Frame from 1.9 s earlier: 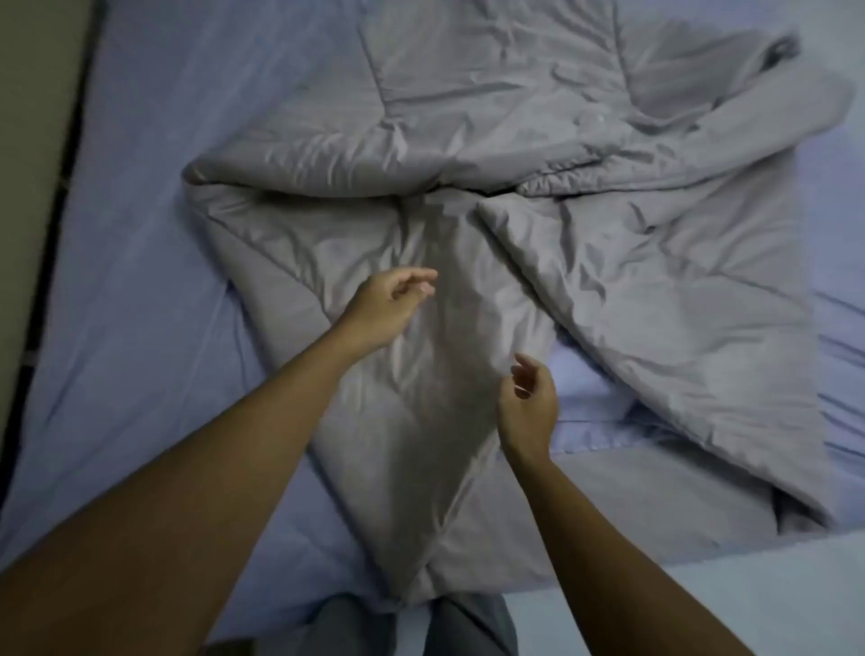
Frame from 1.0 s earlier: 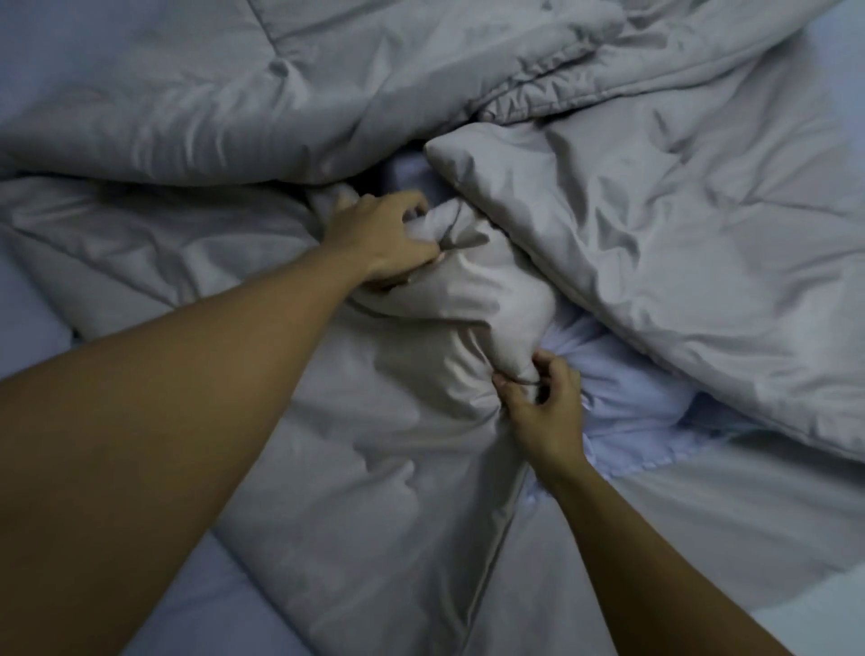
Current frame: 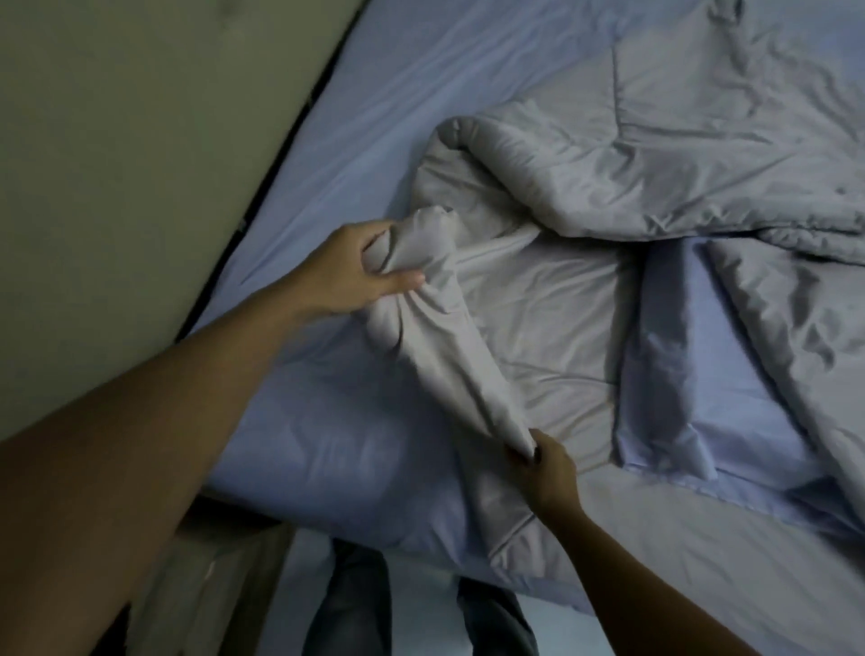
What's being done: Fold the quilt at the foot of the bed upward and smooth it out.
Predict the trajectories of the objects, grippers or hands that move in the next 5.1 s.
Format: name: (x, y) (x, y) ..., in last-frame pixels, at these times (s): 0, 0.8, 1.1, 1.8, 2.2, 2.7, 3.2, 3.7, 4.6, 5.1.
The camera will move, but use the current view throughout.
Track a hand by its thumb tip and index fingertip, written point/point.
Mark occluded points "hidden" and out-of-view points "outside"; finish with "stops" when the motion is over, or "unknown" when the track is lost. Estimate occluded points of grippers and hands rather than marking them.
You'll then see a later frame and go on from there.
grey quilt: (568, 311) (340, 349) (358, 372) (360, 362) (360, 323) (534, 257) stops
left hand: (425, 281)/(410, 263) (117, 401)/(127, 405) (158, 434)/(181, 409) (259, 367)/(278, 346) (234, 279)/(231, 265) (261, 370)/(260, 348) (515, 473)/(518, 446) outside outside outside
right hand: (510, 454)/(515, 443) (318, 489)/(319, 475) (294, 515)/(306, 491) (361, 462)/(371, 442) (372, 463)/(376, 446) (372, 467)/(373, 451) (596, 554)/(578, 533) outside outside outside

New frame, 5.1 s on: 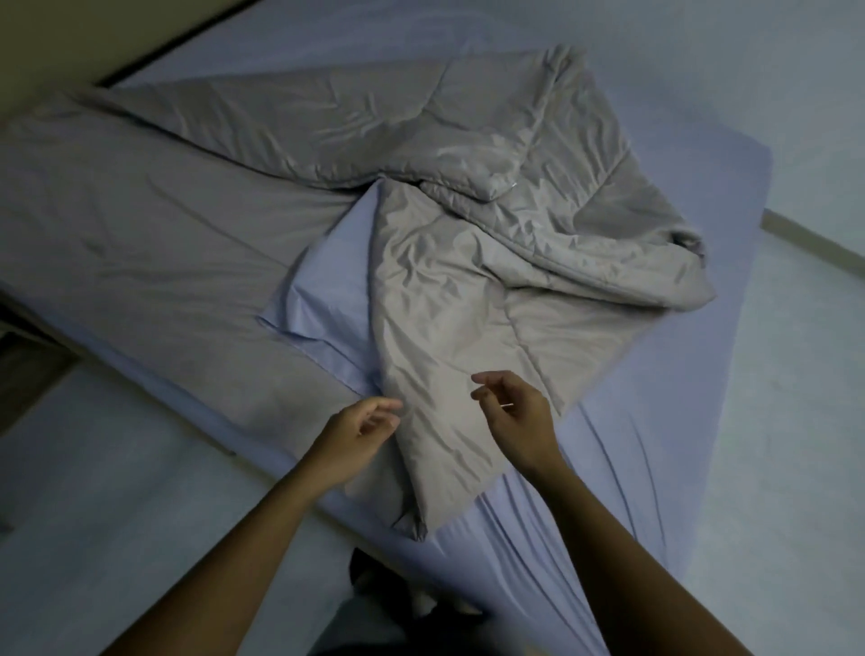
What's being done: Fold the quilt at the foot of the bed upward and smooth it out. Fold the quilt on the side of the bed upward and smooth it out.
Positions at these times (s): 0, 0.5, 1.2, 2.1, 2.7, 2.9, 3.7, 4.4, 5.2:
grey quilt: (406, 230) (406, 230) (439, 289) (570, 386) (657, 455) (682, 480) (446, 299) stops
left hand: (397, 421)/(405, 407) (392, 366)/(365, 349) (427, 368)/(417, 354) (617, 516)/(605, 516) outside outside outside outside outside
right hand: (485, 392)/(473, 381) (426, 262)/(415, 250) (412, 253)/(413, 235) (649, 445)/(654, 433) (795, 651)/(766, 611) outside outside outside outside

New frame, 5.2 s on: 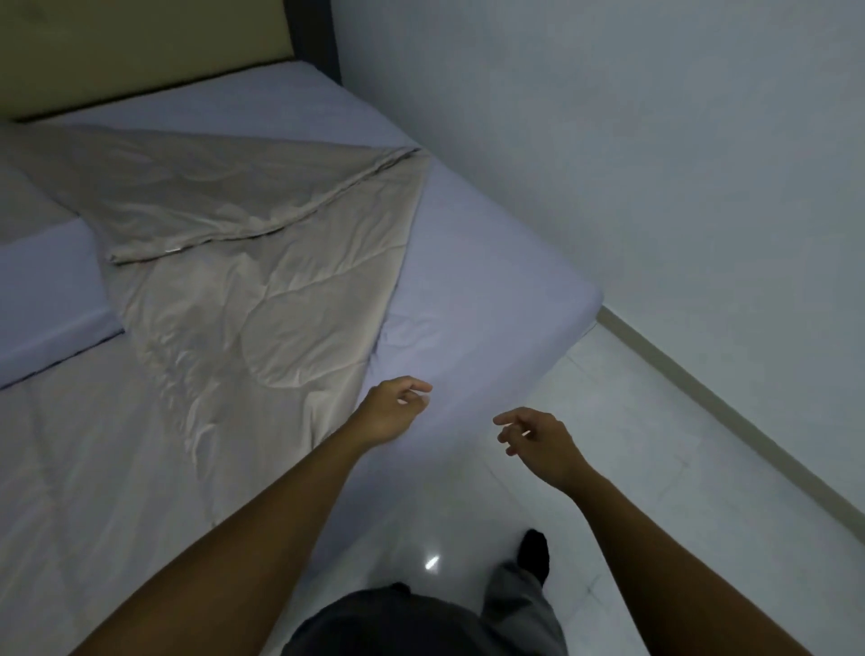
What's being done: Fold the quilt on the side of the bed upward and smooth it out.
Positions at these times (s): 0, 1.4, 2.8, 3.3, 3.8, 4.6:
grey quilt: (176, 311) (176, 311) (204, 341) (220, 322) (252, 301) (375, 292)
left hand: (425, 400)/(432, 394) (223, 311)/(216, 310) (242, 330)/(218, 341) (353, 307)/(335, 311) (462, 294)/(432, 298) (624, 325)/(598, 327)
right hand: (512, 430)/(497, 426) (314, 287)/(304, 293) (208, 277)/(194, 272) (340, 248)/(342, 233) (466, 241)/(462, 229) (662, 293)/(619, 288)

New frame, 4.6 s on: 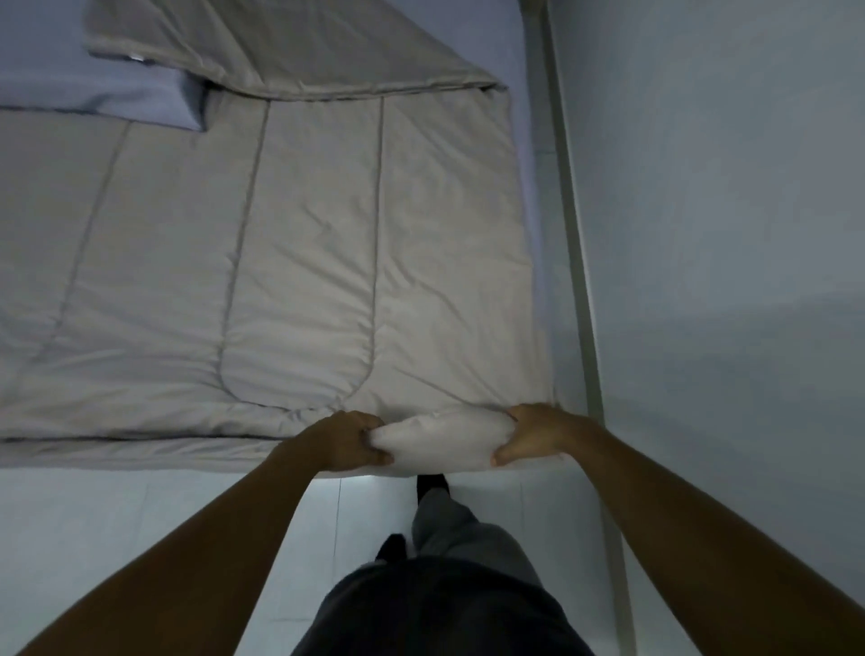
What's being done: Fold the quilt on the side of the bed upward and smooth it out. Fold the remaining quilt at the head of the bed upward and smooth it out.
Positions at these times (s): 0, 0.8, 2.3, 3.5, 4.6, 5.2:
grey quilt: (257, 216) (270, 162) (270, 162) (270, 162) (256, 132) (265, 87)
left hand: (391, 463)/(384, 437) (477, 474)/(473, 454) outside outside (319, 84)/(297, 103) (340, 49)/(324, 70)
right hand: (489, 468)/(493, 415) (599, 501)/(600, 485) outside outside (174, 44)/(136, 29) (257, 2)/outside

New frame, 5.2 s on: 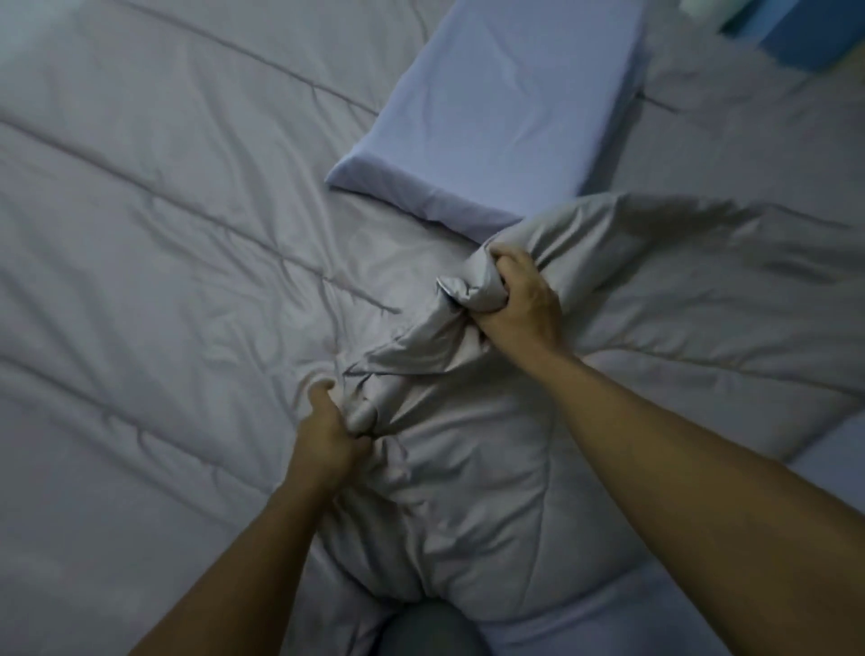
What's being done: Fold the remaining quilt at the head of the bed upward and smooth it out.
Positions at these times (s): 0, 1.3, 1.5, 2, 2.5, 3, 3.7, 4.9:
grey quilt: (406, 298) outside outside outside outside outside outside outside
left hand: (368, 439)/(336, 388) outside outside outside outside outside outside outside
right hand: (462, 295)/(484, 263) outside outside outside outside outside outside outside

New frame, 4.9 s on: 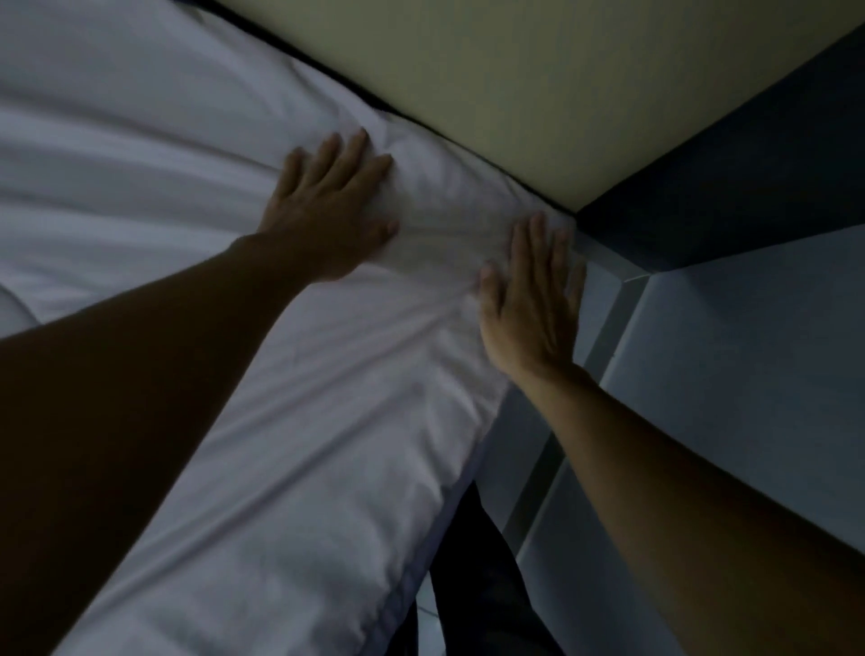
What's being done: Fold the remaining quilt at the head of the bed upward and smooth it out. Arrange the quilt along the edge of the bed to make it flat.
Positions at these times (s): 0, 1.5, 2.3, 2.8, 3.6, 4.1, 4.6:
grey quilt: (230, 216) outside outside outside outside outside outside
left hand: (394, 220)/(382, 149) outside unknown
right hand: (490, 271)/(524, 227) outside outside outside outside outside outside

